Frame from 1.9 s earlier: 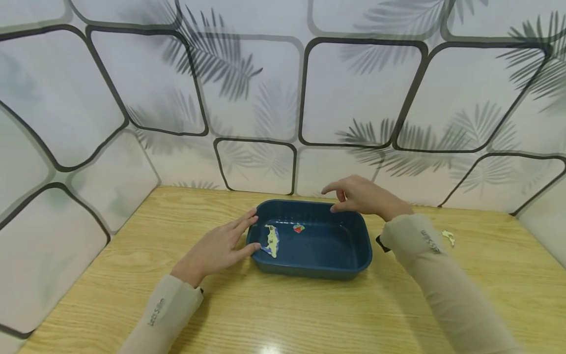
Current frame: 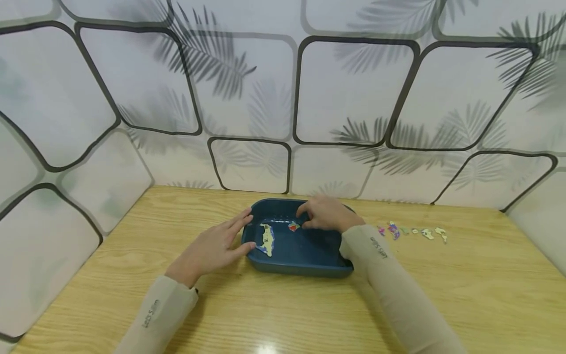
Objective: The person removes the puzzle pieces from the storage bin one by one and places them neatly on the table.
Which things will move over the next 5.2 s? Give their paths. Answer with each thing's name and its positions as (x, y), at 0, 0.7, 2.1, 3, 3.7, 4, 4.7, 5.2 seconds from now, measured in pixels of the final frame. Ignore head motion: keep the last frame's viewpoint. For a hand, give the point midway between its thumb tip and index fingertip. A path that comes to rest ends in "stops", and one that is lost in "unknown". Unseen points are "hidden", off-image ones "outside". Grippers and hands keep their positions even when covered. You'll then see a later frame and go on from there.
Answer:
small red and teal puzzle piece: (294, 226) (291, 230) (292, 234) (303, 207) (328, 202) (340, 201) (367, 199) (386, 203)
right hand: (299, 223) (297, 230) (292, 235) (303, 211) (328, 204) (340, 204) (365, 203) (385, 207)

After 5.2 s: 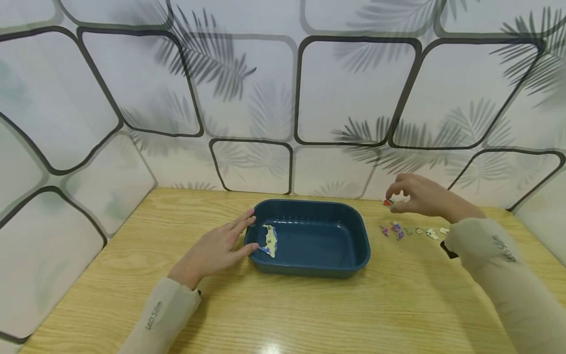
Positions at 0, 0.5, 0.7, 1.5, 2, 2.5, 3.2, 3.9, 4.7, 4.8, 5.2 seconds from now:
small red and teal puzzle piece: (388, 203) (404, 209) (412, 210) (435, 218) (447, 224) (456, 231) stops
right hand: (387, 207) (403, 212) (410, 214) (432, 222) (446, 228) (455, 234) (452, 220) (410, 203) (360, 200) (353, 200) (328, 201)

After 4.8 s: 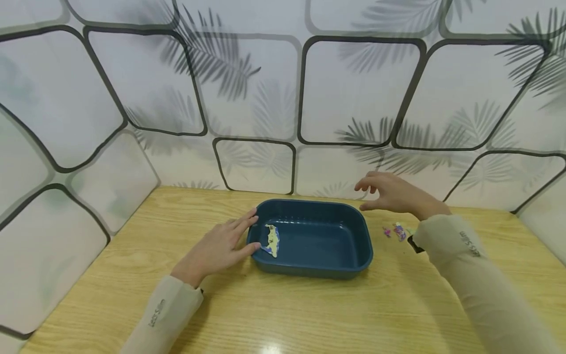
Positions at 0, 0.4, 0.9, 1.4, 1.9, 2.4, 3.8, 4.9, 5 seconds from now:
right hand: (356, 200) (331, 202) (302, 215) (282, 231) (274, 237) (273, 238) (273, 242) (277, 236) (278, 235)

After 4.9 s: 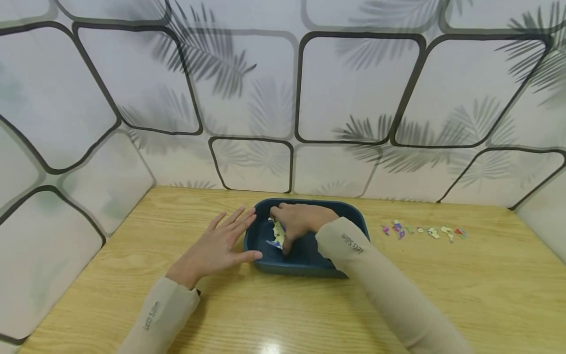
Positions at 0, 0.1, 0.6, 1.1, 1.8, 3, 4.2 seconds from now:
large cream and blue puzzle piece: (278, 234) (279, 234) (294, 219) (306, 215) (324, 214) (373, 211) (416, 214)
right hand: (275, 236) (276, 235) (290, 220) (304, 216) (320, 214) (369, 214) (410, 217)

